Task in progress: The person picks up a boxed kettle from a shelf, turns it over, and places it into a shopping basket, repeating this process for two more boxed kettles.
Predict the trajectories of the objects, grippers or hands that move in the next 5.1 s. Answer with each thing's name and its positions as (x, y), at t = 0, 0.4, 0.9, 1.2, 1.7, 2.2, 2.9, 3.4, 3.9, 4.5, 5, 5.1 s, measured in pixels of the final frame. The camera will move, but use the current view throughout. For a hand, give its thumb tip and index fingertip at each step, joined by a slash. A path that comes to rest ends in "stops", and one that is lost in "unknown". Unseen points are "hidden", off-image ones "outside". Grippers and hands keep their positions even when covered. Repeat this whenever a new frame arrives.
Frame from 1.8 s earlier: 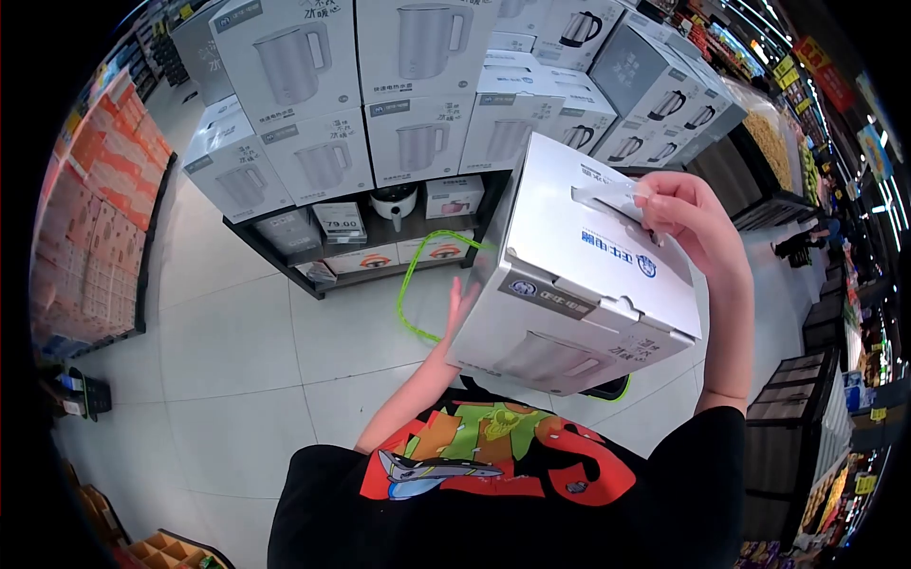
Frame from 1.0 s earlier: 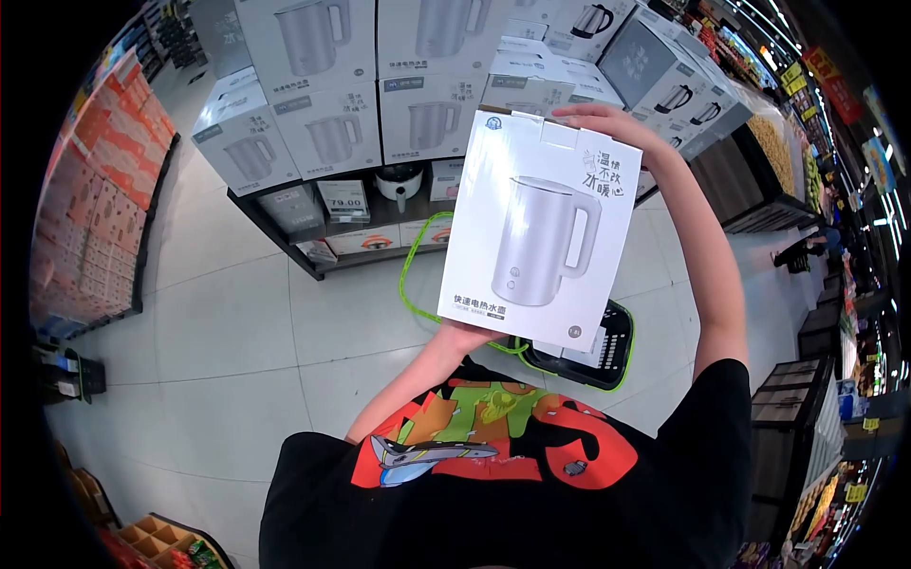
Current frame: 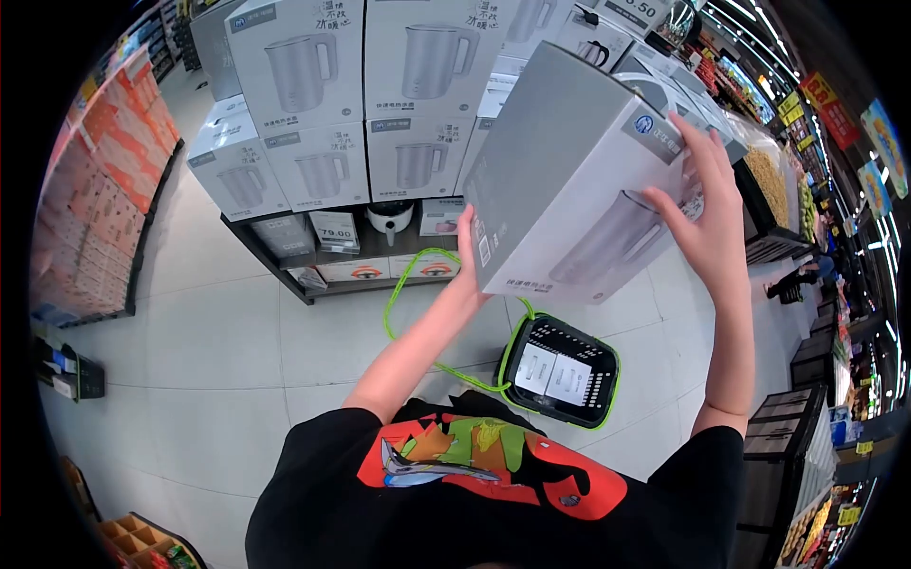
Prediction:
white-kettle carton: (581, 185) (596, 90) (592, 73) (564, 68) (544, 63) stops
left hand: (473, 201)/(525, 196) (507, 93)/(553, 92) (507, 95)/(546, 89) (499, 109)/(528, 95) (500, 120)/(518, 118) (482, 227)/(491, 227) (370, 456)/(372, 458) (399, 332)/(397, 336) (441, 397)/(435, 401) (494, 426)/(489, 427) (497, 426)/(494, 428) (501, 425)/(498, 426)
right hand: (643, 207)/(670, 121) (650, 119)/(699, 63) (651, 112)/(695, 71) (602, 80)/(629, 31) (561, 60)/(575, 11) (553, 55)/(568, 5) (524, 304)/(523, 300) (524, 515)/(520, 516) (559, 454)/(553, 455) (541, 368)/(539, 373) (527, 365)/(529, 369) (525, 365)/(527, 369)

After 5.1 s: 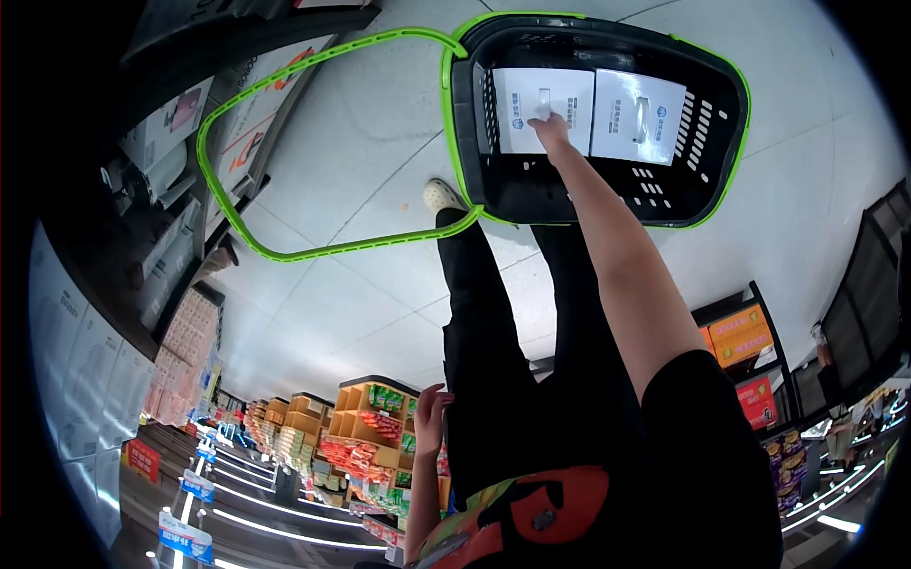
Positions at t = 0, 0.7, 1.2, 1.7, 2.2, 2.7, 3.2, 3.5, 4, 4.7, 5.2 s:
steel-kettle carton: (544, 110) (605, 219) outside hidden hidden hidden hidden hidden hidden hidden hidden
left hand: (440, 396)/(443, 386) (453, 402)/(455, 388) (414, 435)/(396, 390) outside unknown
right hand: (529, 121)/(543, 115) (640, 224)/(635, 253) outside unknown

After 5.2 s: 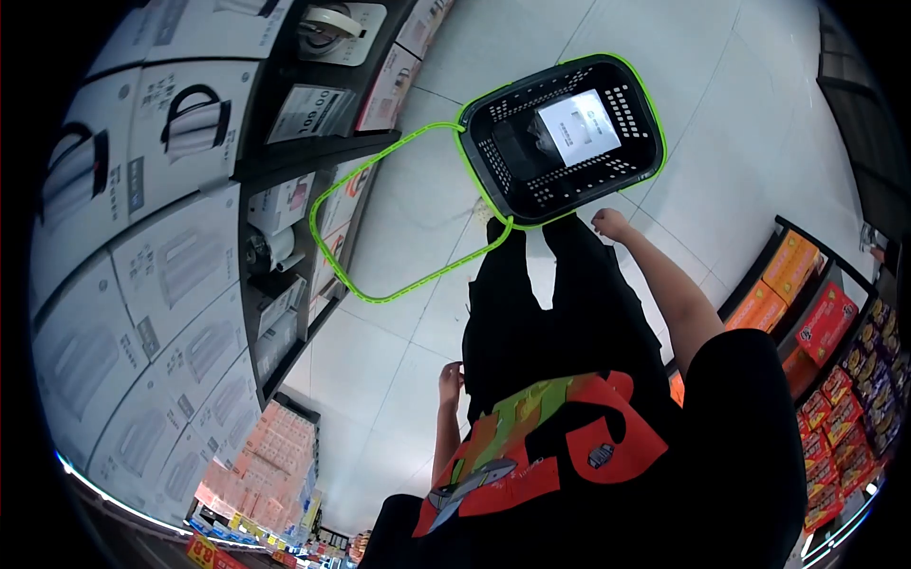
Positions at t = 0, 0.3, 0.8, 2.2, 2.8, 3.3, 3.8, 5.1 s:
white-kettle carton: (576, 128) (576, 128) (576, 127) (524, 354) (407, 499) (346, 518) (308, 535) (205, 499)
left hand: (456, 366)/(461, 363) (465, 338)/(470, 334) (488, 377)/(496, 378) (450, 343)/(463, 314) (434, 473)/(416, 459) (404, 520)/(390, 517) (372, 550)/(344, 530) (238, 493)/(221, 485)
right hand: (593, 220)/(595, 224) (588, 177)/(589, 176) (572, 138)/(577, 131) (530, 499)/(495, 492) (501, 565)/(420, 564) (423, 532)/(401, 528) (345, 541)/(326, 535) (228, 539)/(209, 528)

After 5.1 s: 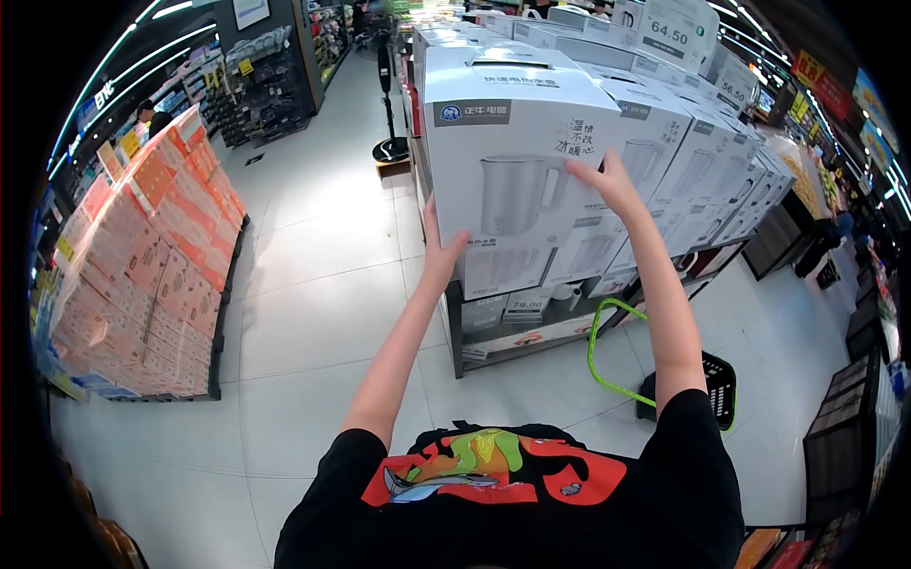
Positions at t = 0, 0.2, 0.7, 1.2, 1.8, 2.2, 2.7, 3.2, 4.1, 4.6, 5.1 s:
white-kettle carton: (515, 156) (529, 162) (529, 153) (520, 150) (463, 138) stops
black shopping basket with green handle: (693, 391) (693, 391) (693, 391) (693, 391) (693, 391) (693, 391) (693, 391) (706, 378) (739, 394) (760, 393) (763, 347)
left hand: (466, 233)/(436, 199) (479, 236)/(449, 199) (495, 222)/(453, 186) (492, 211)/(455, 177) (515, 402)/(514, 396) (545, 420)/(539, 420) (590, 364)/(579, 364) (599, 347)/(596, 354) (710, 446)/(701, 438) (745, 464)/(729, 454) (765, 407)/(751, 401)
right hand: (566, 163)/(577, 138) (575, 172)/(589, 145) (582, 148)/(612, 100) (576, 148)/(583, 103) (577, 493)/(579, 490) outside (583, 551)/(576, 548) (626, 466)/(621, 467) (718, 466)/(722, 479) (748, 476)/(750, 483) (768, 418)/(772, 424)

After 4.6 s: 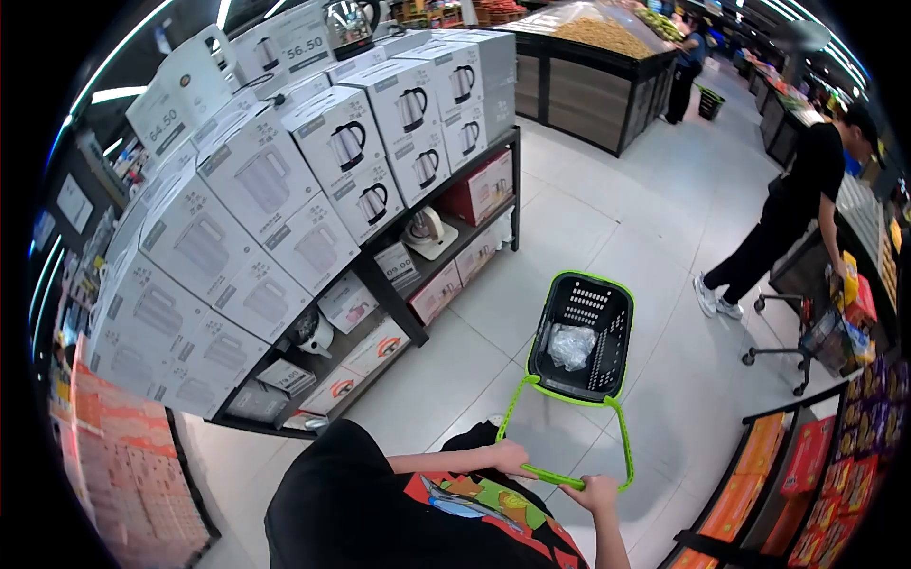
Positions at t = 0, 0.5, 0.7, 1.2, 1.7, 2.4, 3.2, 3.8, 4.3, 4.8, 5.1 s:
black shopping basket with green handle: (581, 339) (582, 269) (583, 252) (573, 204) (565, 179) (541, 156) (513, 151) (500, 160) (502, 146) stops
steel-kettle carton: (494, 61) (494, 61) (494, 61) (494, 61) (494, 61) (494, 61) (494, 61) (494, 61) (494, 61) (469, 65) (483, 44)
left hand: (535, 480)/(510, 468) (578, 368)/(556, 365) (595, 333)/(572, 334) (611, 263)/(591, 270) (629, 209)/(613, 221) (610, 148)/(602, 163) (568, 133)/(563, 144) (522, 130)/(519, 132) (430, 81)/(425, 84) (422, 86)/(422, 95) (442, 63)/(443, 69)
right hand: (562, 488)/(585, 488) (601, 374)/(620, 375) (616, 340)/(634, 339) (629, 266)/(642, 265) (641, 211)/(650, 209) (618, 147)/(624, 145) (577, 132)/(580, 130) (570, 155)/(568, 159) (566, 161)/(568, 166) (573, 172)/(577, 176) (557, 154)/(559, 159)

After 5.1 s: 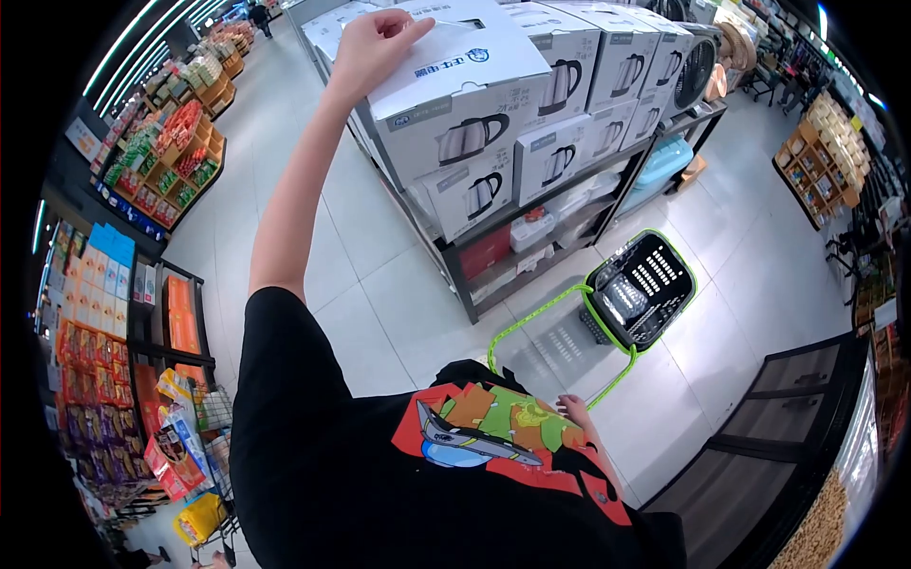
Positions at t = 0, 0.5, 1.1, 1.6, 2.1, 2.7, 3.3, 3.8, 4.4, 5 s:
steel-kettle carton: (453, 97) (542, 239) (575, 267) (599, 308) (590, 331) (568, 377) (613, 466) (673, 543) (730, 493) (795, 384)
left hand: (427, 24)/(398, 45) (513, 84)/(470, 107) (573, 136)/(544, 150) (597, 200)/(603, 213) (636, 275)/(632, 286) (582, 381)/(576, 390) (650, 499)/(643, 500) outside (761, 521)/(756, 520) (816, 394)/(812, 397)
right hand: (561, 396)/(558, 397) (624, 289)/(585, 269) (635, 341)/(606, 308) (643, 359)/(614, 334) (633, 378)/(607, 356) (623, 423)/(585, 399) (646, 509)/(626, 479) (691, 556)/(683, 540) (745, 509)/(731, 496) unknown

